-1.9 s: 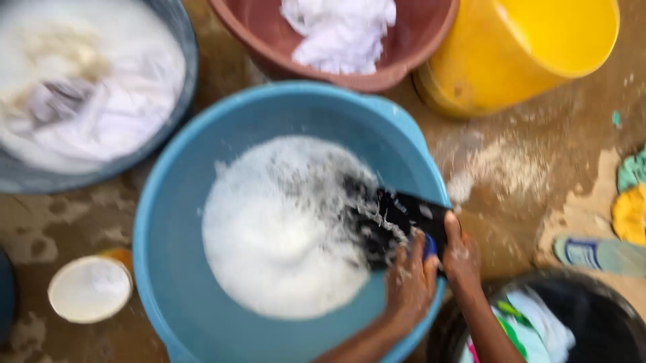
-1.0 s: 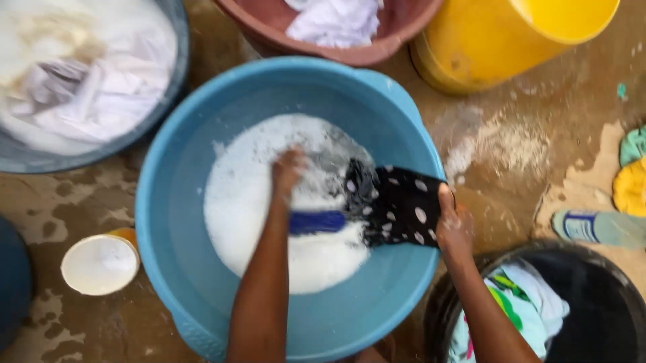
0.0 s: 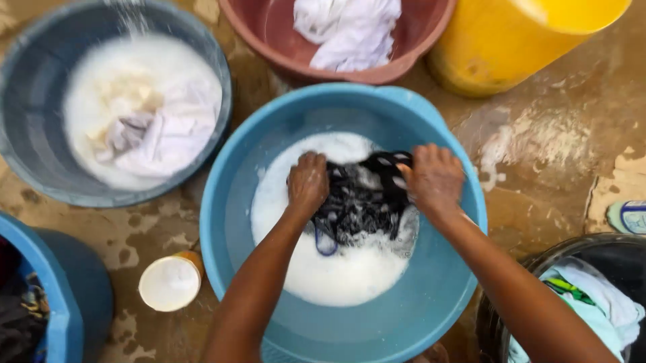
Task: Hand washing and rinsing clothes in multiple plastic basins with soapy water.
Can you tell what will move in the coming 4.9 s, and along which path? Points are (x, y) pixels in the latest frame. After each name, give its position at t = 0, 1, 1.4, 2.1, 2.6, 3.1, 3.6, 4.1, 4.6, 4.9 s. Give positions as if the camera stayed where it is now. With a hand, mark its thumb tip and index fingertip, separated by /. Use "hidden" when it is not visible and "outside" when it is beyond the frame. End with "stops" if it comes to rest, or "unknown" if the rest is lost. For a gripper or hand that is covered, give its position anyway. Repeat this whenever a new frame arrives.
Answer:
black polka-dot garment: (363, 197) (369, 206) (342, 208) (348, 249) (347, 199) (328, 198) (329, 196) (372, 200) (404, 212) (403, 214)
blue scrub brush: (325, 240) (325, 240) (325, 240) (325, 240) (325, 240) (325, 240) (325, 240) (348, 221) (359, 212) (348, 226)
left hand: (329, 176)/(323, 164) (402, 254)/(383, 263) (351, 189)/(328, 172) (378, 234)/(367, 240) (303, 178)/(291, 178) (168, 295)/(176, 281) (179, 272)/(184, 280) (358, 191)/(358, 200) (341, 229)/(336, 206) (322, 231)/(325, 213)
right hand: (400, 174)/(418, 162) (390, 236)/(373, 205) (319, 227)/(325, 229) (351, 214)/(338, 221) (403, 181)/(415, 174) (381, 188)/(390, 191) (391, 189)/(398, 176) (447, 174)/(440, 177) (477, 195)/(480, 201) (475, 194)/(468, 209)

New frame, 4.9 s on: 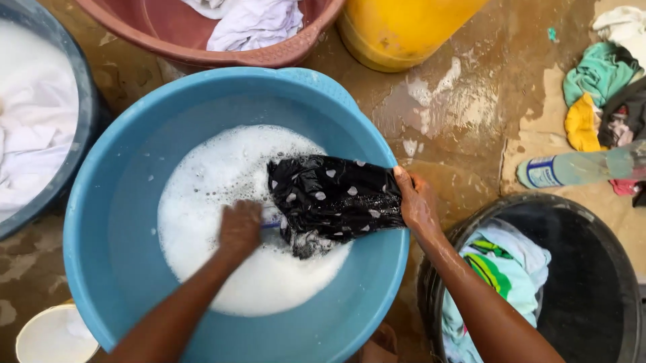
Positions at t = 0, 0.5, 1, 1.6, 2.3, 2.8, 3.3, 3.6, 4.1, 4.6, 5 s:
black polka-dot garment: (333, 199) (316, 191) (329, 200) (346, 200) (326, 198) (349, 204) (353, 200) (349, 201) (350, 185) (372, 199) (370, 192)
blue scrub brush: (264, 225) (387, 186) (406, 189) (327, 191) (354, 193) (328, 207) (210, 198) (215, 194) (384, 169) (351, 171) (334, 173)
left hand: (254, 227)/(256, 207) (391, 211)/(381, 172) (408, 211)/(402, 173) (348, 200)/(344, 173) (373, 210)/(370, 183) (337, 210)/(328, 192) (223, 203)/(192, 189) (229, 206)/(199, 187) (403, 185)/(401, 158) (363, 181)/(362, 158) (358, 175)/(358, 181)
right hand: (398, 169)/(396, 184) (391, 167)/(391, 191) (407, 190)/(400, 188) (396, 169)/(388, 183) (404, 166)/(397, 183) (397, 168)/(399, 182) (318, 238)/(320, 240) (381, 173)/(391, 182) (420, 183)/(424, 168) (405, 162)/(399, 164) (412, 167)/(411, 177)

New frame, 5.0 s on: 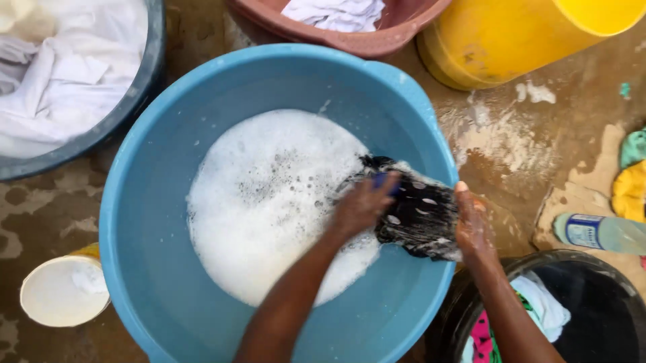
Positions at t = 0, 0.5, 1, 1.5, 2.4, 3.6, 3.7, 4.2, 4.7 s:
black polka-dot garment: (409, 212) (403, 212) (415, 229) (380, 201) (396, 211) (354, 181) (353, 192) (344, 205) (315, 193)
blue scrub brush: (382, 185) (347, 181) (444, 176) (461, 189) (325, 242) hidden hidden hidden hidden
left hand: (410, 194)/(404, 198) (350, 190)/(350, 168) (437, 193)/(432, 159) (469, 208)/(474, 174) (339, 157)/(324, 150) (286, 190)/(299, 173) (295, 188)/(273, 184) (332, 237)/(328, 218) (319, 183)/(310, 157)
right hand: (463, 198)/(456, 207) (456, 189)/(447, 183) (461, 186)/(455, 172) (462, 205)/(454, 182) (447, 185)/(446, 211) (311, 197)/(318, 176) (310, 203)/(319, 183) (332, 200)/(300, 210) (277, 204)/(282, 211)

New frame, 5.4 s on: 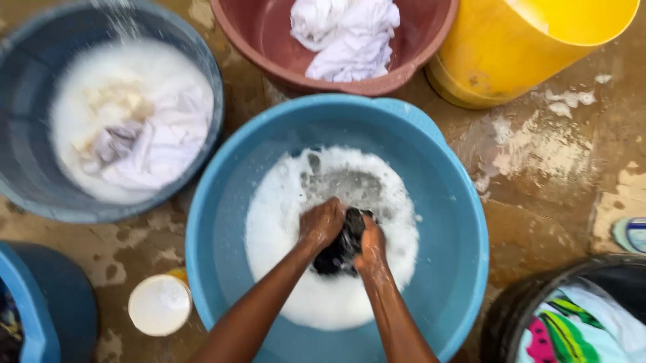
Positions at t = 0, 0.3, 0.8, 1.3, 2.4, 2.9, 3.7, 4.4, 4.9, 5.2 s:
black polka-dot garment: (343, 244) (347, 199) (342, 200) (332, 234) (342, 200) (332, 190) (330, 201) (331, 186) (315, 193) (350, 187)
left hand: (337, 208)/(335, 212) (293, 175)/(295, 166) (331, 185)/(330, 175) (372, 204)/(358, 215) (303, 178)/(306, 183) (248, 166)/(264, 187) (172, 301)/(181, 298) (167, 312)/(171, 304) (135, 253)/(140, 256) (321, 184)/(325, 192)
right hand: (354, 202)/(361, 214) (402, 183)/(410, 183) (369, 202)/(360, 203) (363, 209)/(352, 217) (396, 203)/(393, 202) (431, 173)/(437, 176) (366, 175)/(351, 175) (302, 221)/(301, 222) (348, 177)/(343, 184) (378, 170)/(374, 168)

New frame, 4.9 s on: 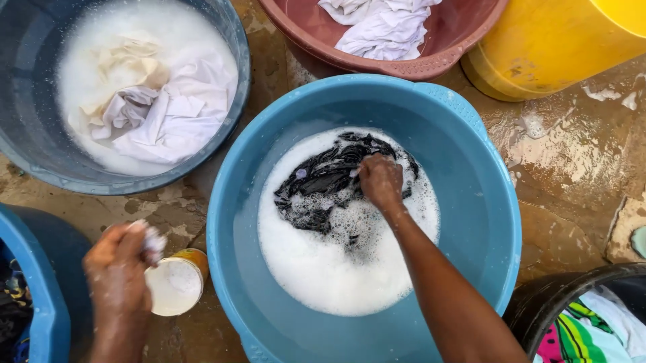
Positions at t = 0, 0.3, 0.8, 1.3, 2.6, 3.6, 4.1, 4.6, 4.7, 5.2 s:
black polka-dot garment: (331, 179) (367, 176) (410, 191) (414, 209) (418, 213) (437, 220) (426, 212) (422, 213) (422, 215) (435, 209)
blue scrub brush: hidden hidden hidden hidden (498, 258) (437, 215) (456, 230) (496, 237) (444, 214) (372, 202)
left hand: (144, 229)/(149, 232) (344, 171)/(348, 180) (373, 240)/(387, 230) (372, 249)/(372, 231) (498, 248)/(479, 224) (460, 225)/(445, 213) (466, 226)/(449, 212) (495, 228)/(474, 215) (462, 209)/(443, 201) (437, 199)/(434, 206)
right hand: (367, 165)/(362, 172) (399, 161)/(394, 159) (482, 168)/(483, 178) (507, 215)/(521, 230) (504, 214)/(501, 234) (511, 199)/(502, 213) (511, 224)/(502, 214) (509, 238)/(509, 221) (513, 210)/(495, 214) (492, 182)/(498, 198)

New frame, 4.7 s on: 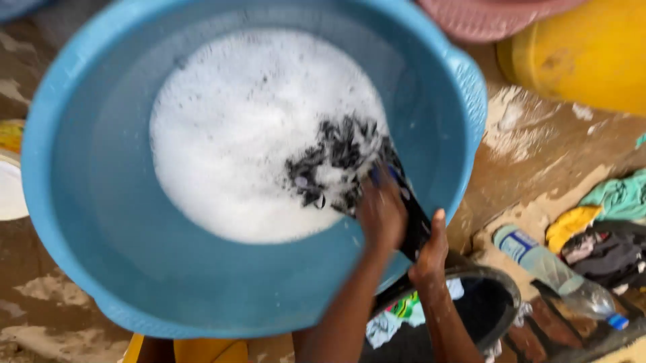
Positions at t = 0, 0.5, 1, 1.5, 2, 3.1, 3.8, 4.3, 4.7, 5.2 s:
black polka-dot garment: (358, 176) (373, 185) (385, 193) (389, 228) (399, 214) (371, 186) (380, 194) (398, 220) (359, 244) (295, 163)
blue scrub brush: (380, 177) (312, 139) (227, 91) (197, 148) (368, 144) (392, 184) (359, 194) (261, 236) (261, 236) hidden
left hand: (398, 191)/(386, 172) (380, 168)/(374, 171) (237, 113)/(223, 93) (227, 146)/(221, 119) (386, 158)/(376, 141) (399, 196)/(388, 171) (357, 193)/(346, 190) (345, 185)/(335, 183) (245, 114)/(235, 115) (263, 175)/(262, 141)
right hand: (439, 217)/(422, 204) (441, 197)/(435, 198) (315, 160)/(326, 164) (478, 302)/(475, 295) (449, 232)/(449, 212) (463, 216)/(444, 204) (467, 226)/(443, 215) (464, 246)/(454, 260) outside/(464, 345) (334, 251)/(307, 245)

